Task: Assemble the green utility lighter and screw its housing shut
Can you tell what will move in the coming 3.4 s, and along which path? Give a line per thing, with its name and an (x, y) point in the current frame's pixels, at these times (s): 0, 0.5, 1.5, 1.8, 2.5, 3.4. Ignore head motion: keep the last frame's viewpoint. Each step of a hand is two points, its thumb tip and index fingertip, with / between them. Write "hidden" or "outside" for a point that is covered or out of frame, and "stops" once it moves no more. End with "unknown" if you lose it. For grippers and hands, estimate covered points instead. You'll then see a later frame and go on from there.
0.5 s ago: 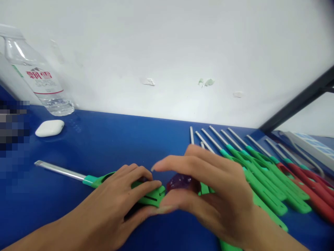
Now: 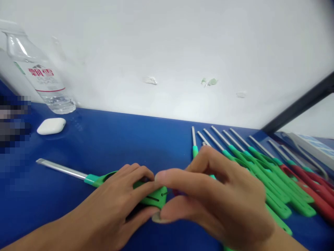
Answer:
green utility lighter: (105, 179) (106, 179) (105, 179) (105, 180) (105, 179) (151, 166)
small purple-handled screwdriver: (177, 192) (204, 191) (178, 186) (179, 183) (180, 183) (179, 140)
left hand: (154, 199)/(164, 194) (155, 196)/(167, 188) (155, 198)/(167, 187) (157, 198)/(166, 187) (155, 197)/(166, 189) (144, 215)/(178, 213)
right hand: (162, 209)/(156, 186) (152, 196)/(190, 212) (169, 182)/(172, 191) (180, 172)/(169, 184) (180, 170)/(168, 193) (178, 142)/(174, 144)

